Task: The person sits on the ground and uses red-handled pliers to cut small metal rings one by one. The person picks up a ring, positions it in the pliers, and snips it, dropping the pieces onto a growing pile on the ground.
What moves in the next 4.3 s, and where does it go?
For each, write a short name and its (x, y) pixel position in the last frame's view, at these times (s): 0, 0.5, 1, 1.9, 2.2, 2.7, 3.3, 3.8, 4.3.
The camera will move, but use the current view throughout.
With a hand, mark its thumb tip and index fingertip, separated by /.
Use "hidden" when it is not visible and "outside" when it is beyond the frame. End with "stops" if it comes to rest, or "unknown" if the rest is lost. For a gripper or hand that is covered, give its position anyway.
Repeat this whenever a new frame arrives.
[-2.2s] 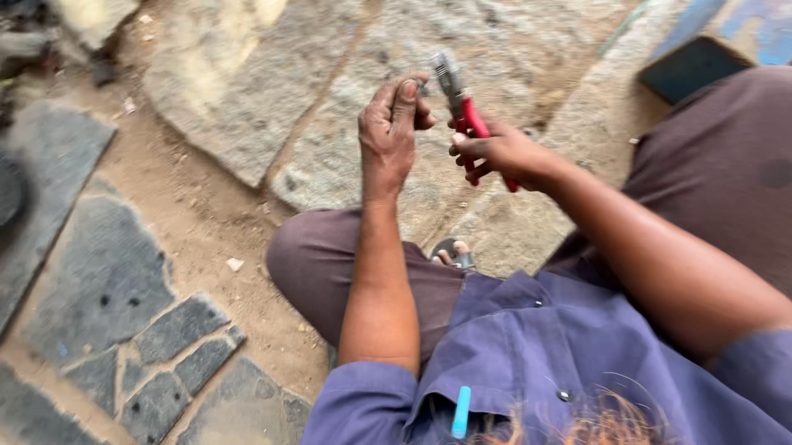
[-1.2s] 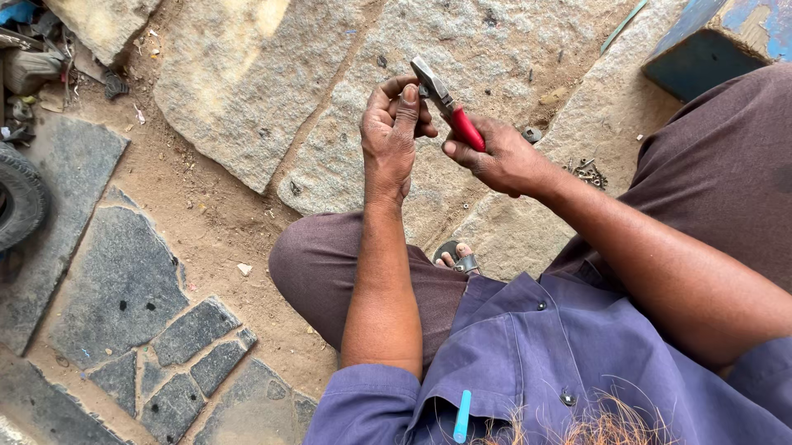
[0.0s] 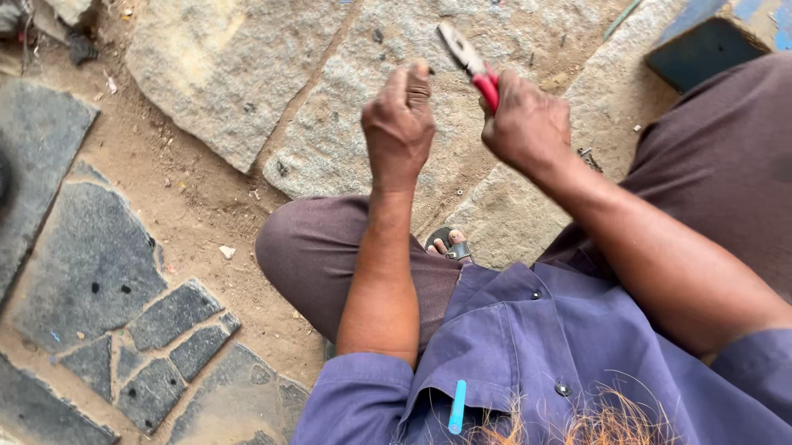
red-handled pliers: (484, 82) (462, 90) (458, 102) (460, 101) (462, 105) (472, 107) (471, 108) (468, 101) (462, 112)
small metal bolt with ring nut: (429, 70) (425, 64) (434, 102) (427, 70) (426, 65) (441, 72) (441, 71) (410, 53) (410, 45)
left hand: (420, 69)/(419, 81) (412, 67)/(418, 57) (424, 77)/(405, 40) (419, 76)/(417, 65) (420, 70)/(428, 60) (436, 73)/(435, 89) (429, 78)/(446, 94) (404, 67)/(424, 89) (398, 63)/(428, 59)
right hand: (484, 91)/(501, 101) (456, 115)/(437, 104) (450, 129)/(435, 117) (446, 132)/(461, 96) (448, 134)/(464, 134) (451, 126)/(464, 146) (448, 133)/(468, 155) (447, 123)/(450, 134) (449, 131)/(440, 120)

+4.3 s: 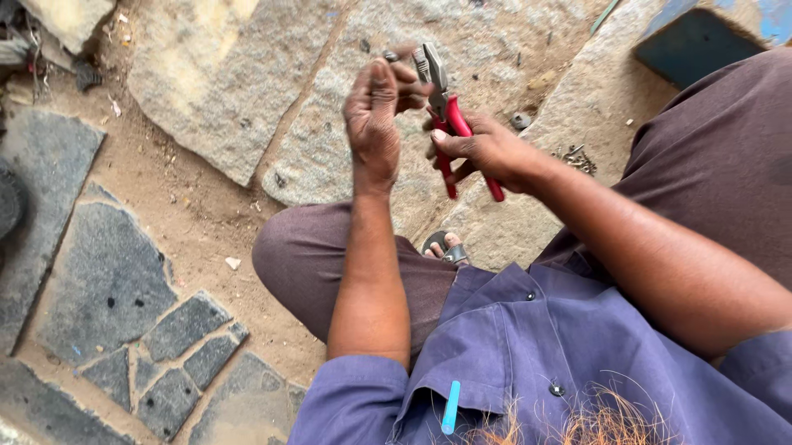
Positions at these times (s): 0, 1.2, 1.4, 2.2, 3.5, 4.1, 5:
red-handled pliers: (448, 117) (476, 90) (474, 84) (493, 76) (449, 85) (454, 89) (443, 101)
small metal bolt with ring nut: (390, 56) (437, 124) (434, 118) (453, 111) (421, 121) (408, 77) (408, 74)
left hand: (378, 73)/(409, 68) (460, 291)/(452, 226) (472, 311)/(463, 249) (454, 366)/(447, 318) (423, 134)/(420, 105) (404, 86)/(404, 70) (408, 86)/(405, 73)
right hand: (435, 136)/(427, 126) (445, 112)/(453, 110) (444, 107)/(452, 103) (456, 98)/(465, 97) (421, 109)/(428, 108) (438, 111)/(435, 88) (430, 127)/(444, 130)

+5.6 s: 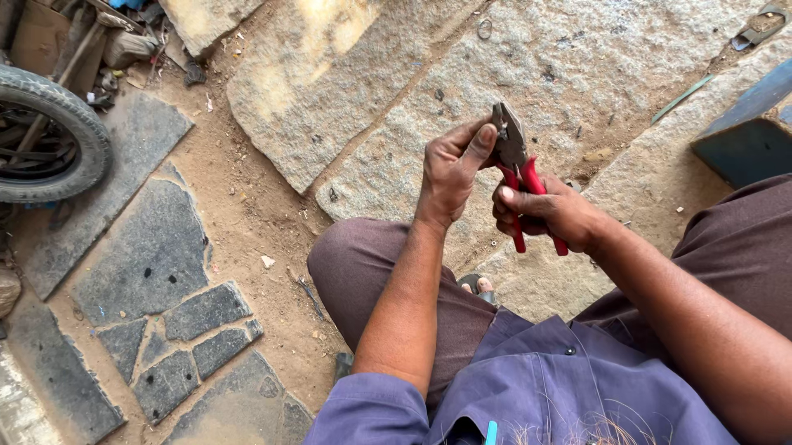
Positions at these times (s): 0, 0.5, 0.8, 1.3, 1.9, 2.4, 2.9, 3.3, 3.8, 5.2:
red-handled pliers: (522, 173) (528, 165) (536, 153) (519, 159) (526, 170) (529, 165) (524, 166) (525, 167) (533, 164) (524, 163)
small metal bolt with ring nut: (500, 132) (508, 125) (514, 124) (495, 120) (502, 132) (507, 127) (503, 125) (508, 124) (513, 124) (496, 132)
left hand: (487, 131)/(500, 122) (494, 124)/(515, 142) (509, 131)/(503, 150) (480, 118)/(498, 148) (497, 127)/(514, 141) (499, 126)/(500, 126) (502, 131)/(501, 115) (503, 134)/(501, 119) (507, 130)/(507, 116) (487, 124)/(496, 153)
right hand: (502, 192)/(505, 204) (505, 185)/(514, 199) (522, 171)/(533, 181) (502, 180)/(497, 179) (506, 187)/(515, 197) (509, 180)/(517, 192) (511, 181)/(502, 159) (508, 186)/(506, 175) (507, 176)/(516, 195) (505, 184)/(517, 152)

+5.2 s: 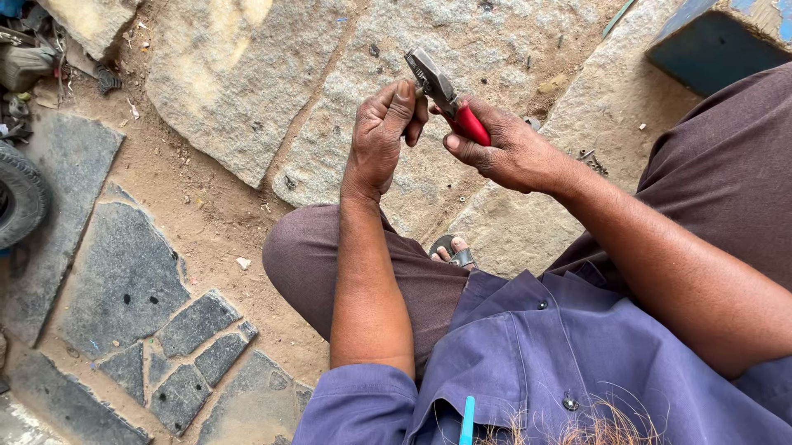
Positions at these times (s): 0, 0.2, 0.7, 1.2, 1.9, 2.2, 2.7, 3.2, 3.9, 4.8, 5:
left hand: (405, 83)/(426, 113) (411, 82)/(428, 110) (406, 84)/(423, 113) (407, 84)/(430, 114) (412, 84)/(438, 99) (413, 87)/(438, 101) (398, 84)/(432, 104) (417, 85)/(429, 117) (404, 85)/(423, 109) (422, 92)/(434, 115) (424, 92)/(433, 114)
right hand: (444, 144)/(453, 105) (446, 143)/(452, 114) (457, 128)/(463, 135) (444, 145)/(443, 134) (445, 141)/(455, 139) (445, 147)/(458, 167) (446, 135)/(448, 121) (450, 146)/(455, 120) (446, 145)/(448, 153) (449, 140)/(454, 130) (449, 140)/(460, 116)

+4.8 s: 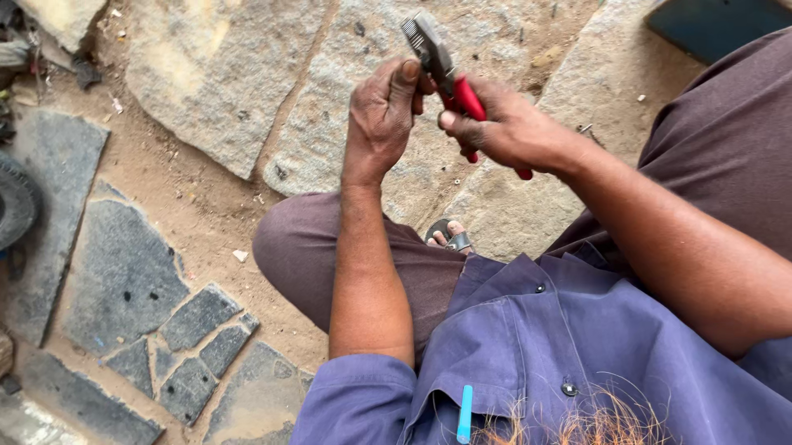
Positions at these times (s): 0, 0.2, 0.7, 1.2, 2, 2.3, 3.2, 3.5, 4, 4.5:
red-handled pliers: (458, 91) (464, 90) (462, 95) (466, 100) (462, 100) (463, 103) (477, 85) (462, 102) stops
small metal bolt with ring nut: (423, 64) (425, 62) (424, 60) (432, 68) (417, 63) (421, 73) (445, 76) (427, 71) (431, 68) (437, 58)
left hand: (412, 69)/(427, 93) (414, 69)/(427, 92) (422, 67)/(429, 55) (421, 68)/(430, 86) (400, 68)/(422, 101) (406, 67)/(426, 97) (420, 78)/(428, 107) (413, 70)/(427, 97) (416, 68)/(431, 95) (437, 68)/(440, 66)
right hand: (444, 120)/(450, 109) (444, 120)/(455, 93) (447, 118)/(451, 113) (451, 122)/(463, 125) (439, 123)/(434, 103) (434, 123)/(444, 109) (452, 100)/(466, 115) (444, 122)/(447, 113) (444, 120)/(453, 113) (448, 117)/(433, 116)

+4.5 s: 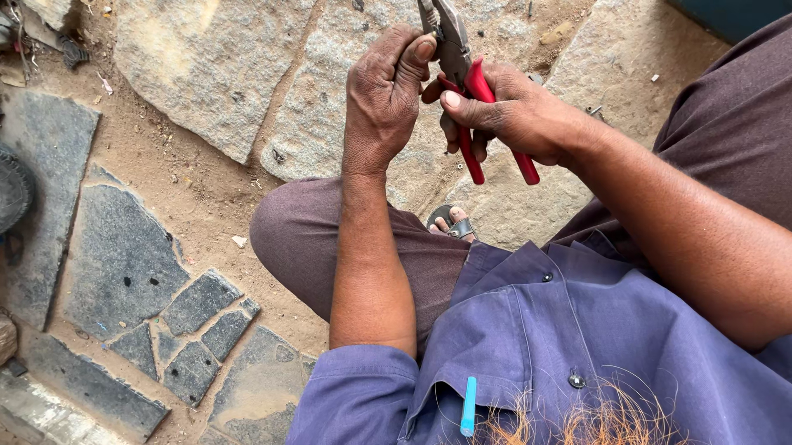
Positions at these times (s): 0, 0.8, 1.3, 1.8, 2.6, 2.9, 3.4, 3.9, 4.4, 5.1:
red-handled pliers: (467, 84) (546, 119) (543, 116) (496, 103) (482, 85) (478, 98) (480, 85) (473, 99) (482, 90) (475, 93)
small metal bolt with ring nut: (434, 37) hidden hidden hidden (441, 59) (441, 56) (433, 54) (434, 60) (437, 61) (440, 64)
left hand: (435, 48)/(438, 46) (473, 21)/(465, 18) (480, 41)/(475, 9) (455, 67)/(472, 30) (431, 57)/(445, 85) (431, 55)/(443, 78) (418, 58)/(440, 91) (423, 59)/(439, 91) (417, 65)/(436, 104) (423, 64)/(429, 99)
right hand: (446, 101)/(431, 101) (498, 99)/(512, 98) (502, 81)/(504, 98) (470, 99)/(485, 122) (456, 107)/(465, 98) (449, 110)/(465, 130) (452, 103)/(455, 89) (442, 116)/(460, 133) (455, 110)/(465, 111) (442, 111)/(476, 119)

